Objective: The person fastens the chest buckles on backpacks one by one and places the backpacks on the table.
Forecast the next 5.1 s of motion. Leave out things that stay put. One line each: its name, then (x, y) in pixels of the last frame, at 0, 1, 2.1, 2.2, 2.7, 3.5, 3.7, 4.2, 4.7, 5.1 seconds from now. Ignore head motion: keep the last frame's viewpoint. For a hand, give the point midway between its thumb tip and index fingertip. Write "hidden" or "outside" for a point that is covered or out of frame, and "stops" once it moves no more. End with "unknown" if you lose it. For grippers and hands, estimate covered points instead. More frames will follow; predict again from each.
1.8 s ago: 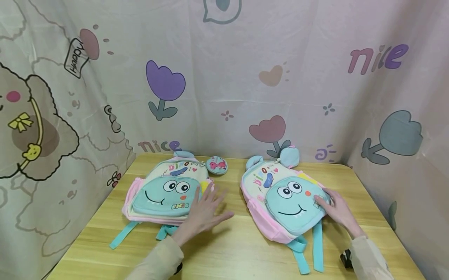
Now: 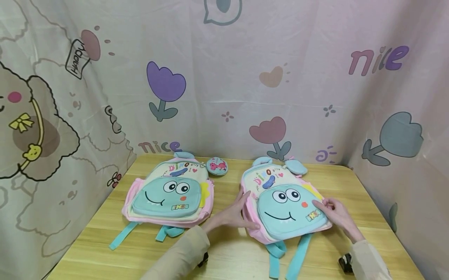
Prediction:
pink and teal dinosaur backpack: (283, 201) (288, 202) (294, 195) (296, 192) (302, 179) (284, 181) (282, 180) (275, 181) (268, 182) (262, 183)
left hand: (251, 209) (247, 200) (260, 201) (261, 199) (273, 190) (266, 171) (266, 167) (267, 161) (261, 154) (254, 150)
right hand: (316, 207) (316, 204) (324, 186) (326, 183) (326, 164) (297, 159) (293, 158) (288, 161) (274, 164) (267, 169)

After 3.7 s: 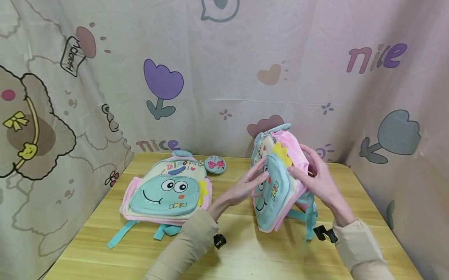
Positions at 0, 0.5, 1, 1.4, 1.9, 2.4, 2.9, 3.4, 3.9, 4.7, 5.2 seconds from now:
pink and teal dinosaur backpack: (280, 179) (273, 179) (266, 181) (260, 181) (247, 183) (250, 185) (264, 188) (277, 189) (284, 193) (289, 197) (289, 198)
left hand: (264, 165) (265, 159) (259, 152) (252, 149) (235, 149) (230, 159) (242, 167) (251, 175) (254, 185) (255, 198) (254, 200)
right hand: (291, 157) (286, 160) (272, 162) (265, 167) (269, 181) (270, 196) (285, 198) (301, 198) (307, 198) (310, 204) (310, 206)

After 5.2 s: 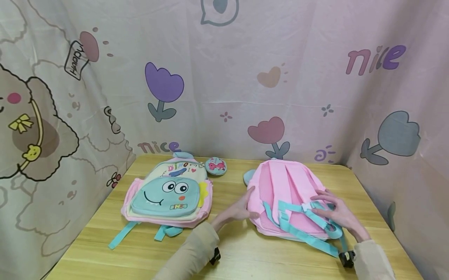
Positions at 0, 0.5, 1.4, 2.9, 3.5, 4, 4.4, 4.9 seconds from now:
left hand: (254, 202) (270, 203) (282, 211) (275, 215) (276, 211) (275, 206) stops
right hand: (310, 208) (309, 208) (308, 209) (306, 214) (304, 214) stops

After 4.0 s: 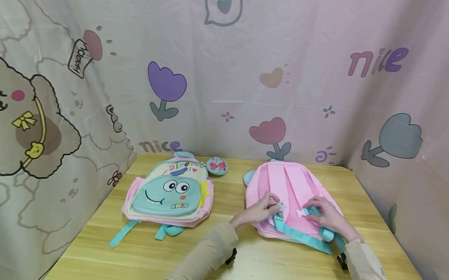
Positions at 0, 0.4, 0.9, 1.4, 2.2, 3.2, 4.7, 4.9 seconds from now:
left hand: (276, 206) (276, 205) (278, 207) (280, 210) (282, 211) (284, 209) stops

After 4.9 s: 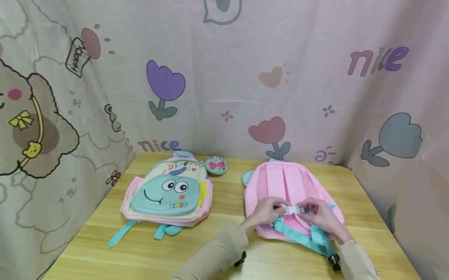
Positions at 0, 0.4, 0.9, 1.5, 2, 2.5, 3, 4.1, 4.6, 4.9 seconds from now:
left hand: (285, 211) (286, 211) (285, 212) (275, 214) (252, 210) (212, 198) (174, 191) (147, 195) stops
right hand: (295, 213) (295, 215) (296, 213) (297, 198) (279, 197) (249, 205) (220, 206) (198, 204) (200, 200) (202, 199)

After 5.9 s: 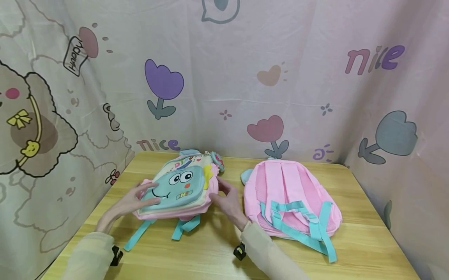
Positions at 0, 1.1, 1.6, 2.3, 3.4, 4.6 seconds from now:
pink and teal dinosaur backpack: (178, 186) (190, 175) (197, 167) (193, 168) (181, 169) (164, 170)
left hand: (152, 194) (169, 182) (179, 175) (173, 156) (164, 140) (137, 149)
right hand: (207, 187) (207, 158) (201, 144) (189, 147) (176, 150) (185, 170)

